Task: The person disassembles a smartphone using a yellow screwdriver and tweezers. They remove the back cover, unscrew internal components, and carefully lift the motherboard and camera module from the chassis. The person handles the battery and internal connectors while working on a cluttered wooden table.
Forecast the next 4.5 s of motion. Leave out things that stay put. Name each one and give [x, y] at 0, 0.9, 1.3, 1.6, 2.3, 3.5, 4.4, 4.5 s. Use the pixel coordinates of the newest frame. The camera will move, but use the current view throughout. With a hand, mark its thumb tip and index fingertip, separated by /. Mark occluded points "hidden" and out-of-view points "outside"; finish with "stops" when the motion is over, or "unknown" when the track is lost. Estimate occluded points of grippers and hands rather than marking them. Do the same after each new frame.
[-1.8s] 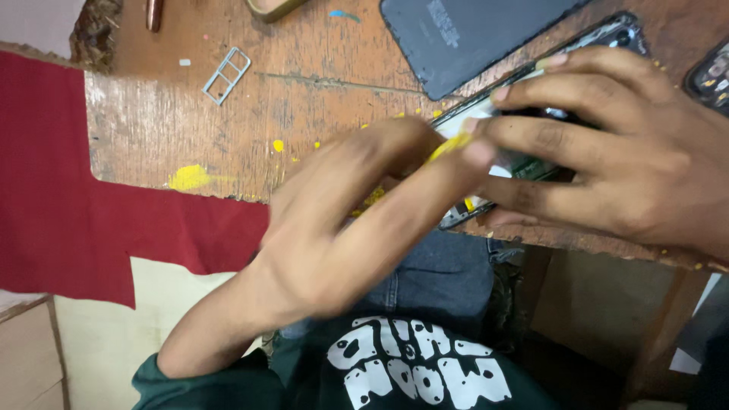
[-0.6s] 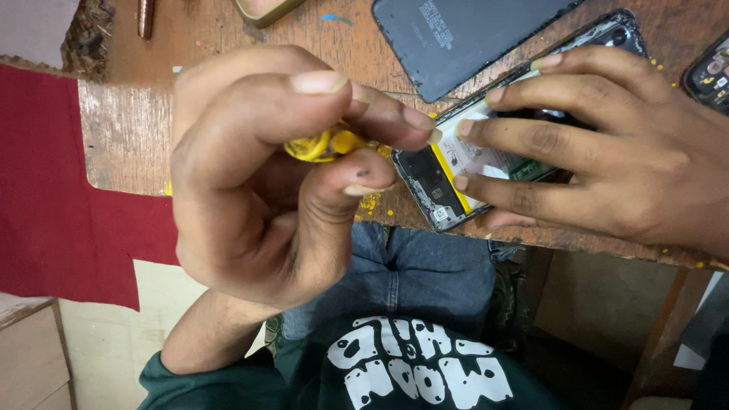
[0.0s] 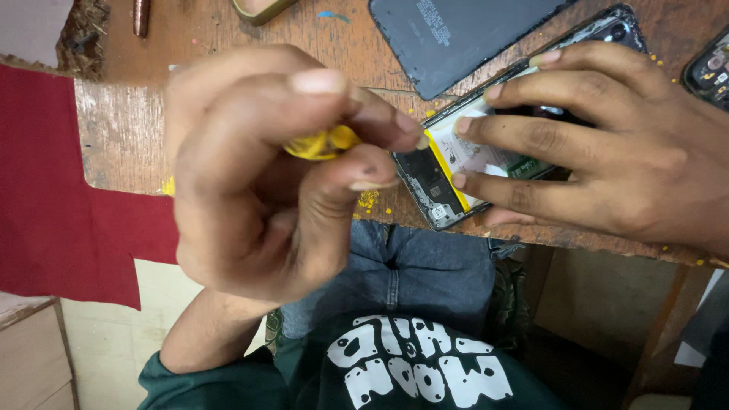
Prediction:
yellow screwdriver: [325, 143] hidden hidden hidden [366, 132] [324, 189] [396, 225] [368, 190]
left hand: [386, 145]/[334, 73] [443, 170]/[456, 92] [441, 134]/[441, 30] [432, 175]/[439, 97] [437, 120]/outside [382, 207]/[301, 158] [414, 206]/[381, 166] [422, 230]/[379, 188]
right hand: [511, 237]/[467, 189] [500, 242]/[469, 192] [499, 241]/[471, 190] [497, 239]/[465, 187] [497, 238]/[468, 190] [493, 235]/[457, 182] [492, 230]/[454, 183] [490, 231]/[452, 178]

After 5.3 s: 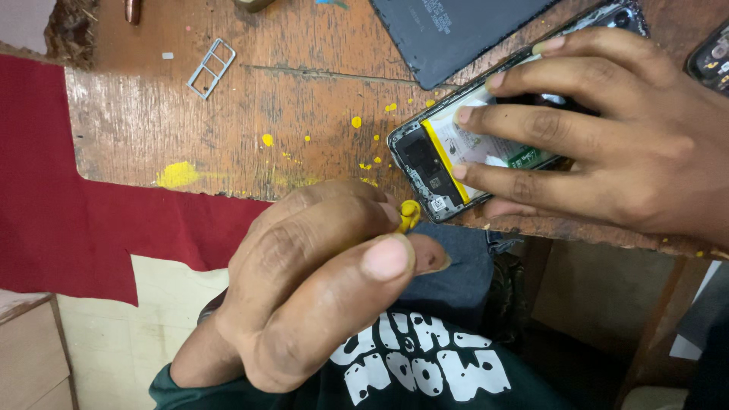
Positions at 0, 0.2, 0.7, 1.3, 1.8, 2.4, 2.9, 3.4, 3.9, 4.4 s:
yellow screwdriver: [407, 216] [410, 217] [413, 213] [410, 215] [404, 291] [409, 289] [420, 325] [443, 323] [340, 131] [350, 89]
left hand: [436, 241]/[380, 221] [456, 226]/[401, 203] [458, 206]/[406, 170] [470, 292]/[430, 260] [485, 337]/[417, 311] [490, 325]/[422, 302] [480, 351]/[468, 339] [487, 321]/[519, 281] [351, 153]/[313, 162] [354, 137]/[344, 116]
right hand: [502, 228]/[469, 172] [504, 230]/[470, 173] [507, 227]/[472, 169] [534, 231]/[481, 148] [590, 204]/[568, 57] [682, 153]/[608, 160] [663, 143]/[615, 166] [639, 186]/[630, 17] [639, 202]/[614, 48] [630, 201]/[610, 51]

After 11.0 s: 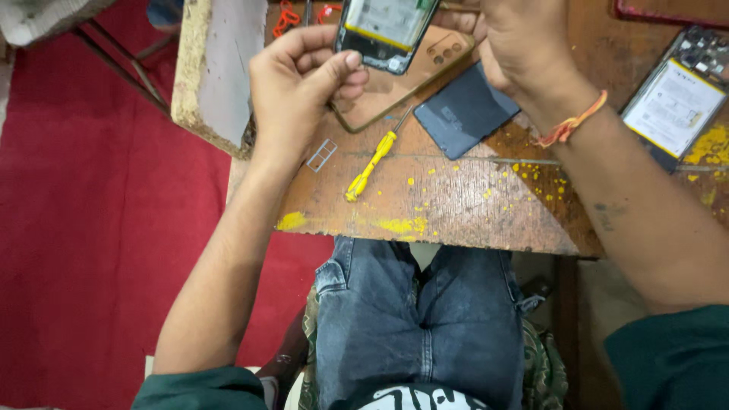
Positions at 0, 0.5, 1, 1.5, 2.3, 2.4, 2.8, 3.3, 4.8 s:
opened smartphone with exposed battery: [391, 9] [396, 7] [409, 1] [487, 50] [503, 372] [499, 372] [506, 376] [504, 341] [501, 360]
phone midframe with camera cover: [391, 9] [396, 7] outside [488, 43] [499, 370] [495, 371] [505, 376] [498, 334] [503, 357]
left hand: [348, 54]/[346, 31] [354, 70]/[343, 19] [358, 50]/[354, 28] [405, 171]/[392, 144] [493, 344]/[507, 312] [497, 351]/[511, 319] [506, 376]/[517, 344] [480, 352]/[497, 318] [445, 391]/[459, 367]

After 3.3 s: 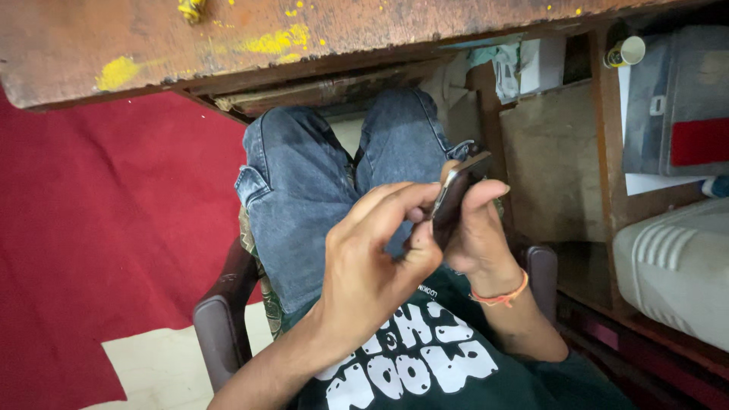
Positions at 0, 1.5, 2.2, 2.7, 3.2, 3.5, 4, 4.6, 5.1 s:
opened smartphone with exposed battery: [452, 205] [459, 225] outside outside outside outside outside outside outside
phone midframe with camera cover: [444, 202] [461, 221] outside outside outside outside outside outside outside
left hand: [429, 228]/[433, 184] [415, 277]/[421, 249] outside outside outside outside outside outside outside
right hand: [497, 186]/[447, 195] [503, 194]/[463, 204] unknown

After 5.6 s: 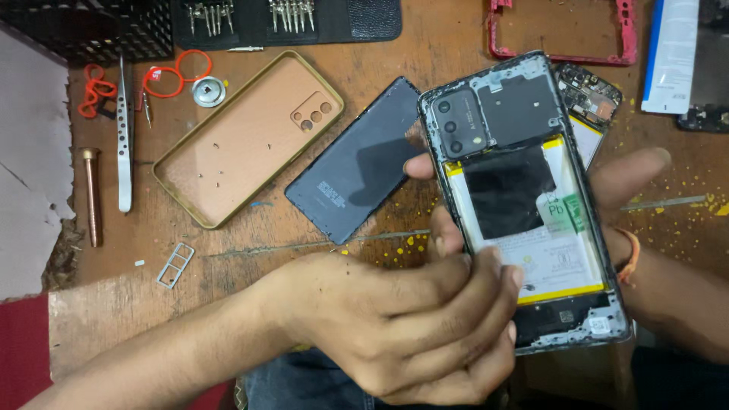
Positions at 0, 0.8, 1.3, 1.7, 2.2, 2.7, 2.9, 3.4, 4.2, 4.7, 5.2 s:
opened smartphone with exposed battery: [524, 205] [480, 191] [482, 217] [474, 227] [473, 246] [454, 255] [452, 244] [463, 243] [446, 265] [442, 279] [443, 279]
phone midframe with camera cover: [518, 187] [474, 180] [476, 209] [467, 219] [467, 240] [451, 246] [440, 245] [438, 236] [424, 210] [410, 220] [414, 210]
left hand: [460, 328]/[485, 309] [458, 313]/[499, 296] [403, 274]/[436, 261] [372, 247]/[378, 242] [383, 259]/[390, 255] [365, 238]/[378, 242] [347, 234]/[362, 231] [333, 235]/[347, 219] [320, 184]/[339, 153] [329, 189]/[349, 162] [342, 177]/[347, 162]
right hand: [664, 153]/[431, 182] [589, 127]/[437, 170] [637, 130]/[442, 188] [594, 131]/[422, 252] [568, 161]/[431, 271] [524, 163]/[413, 276] [533, 156]/[415, 259] [526, 153]/[414, 253] [484, 167]/[401, 287] [489, 174]/[402, 292] [489, 184]/[411, 312]

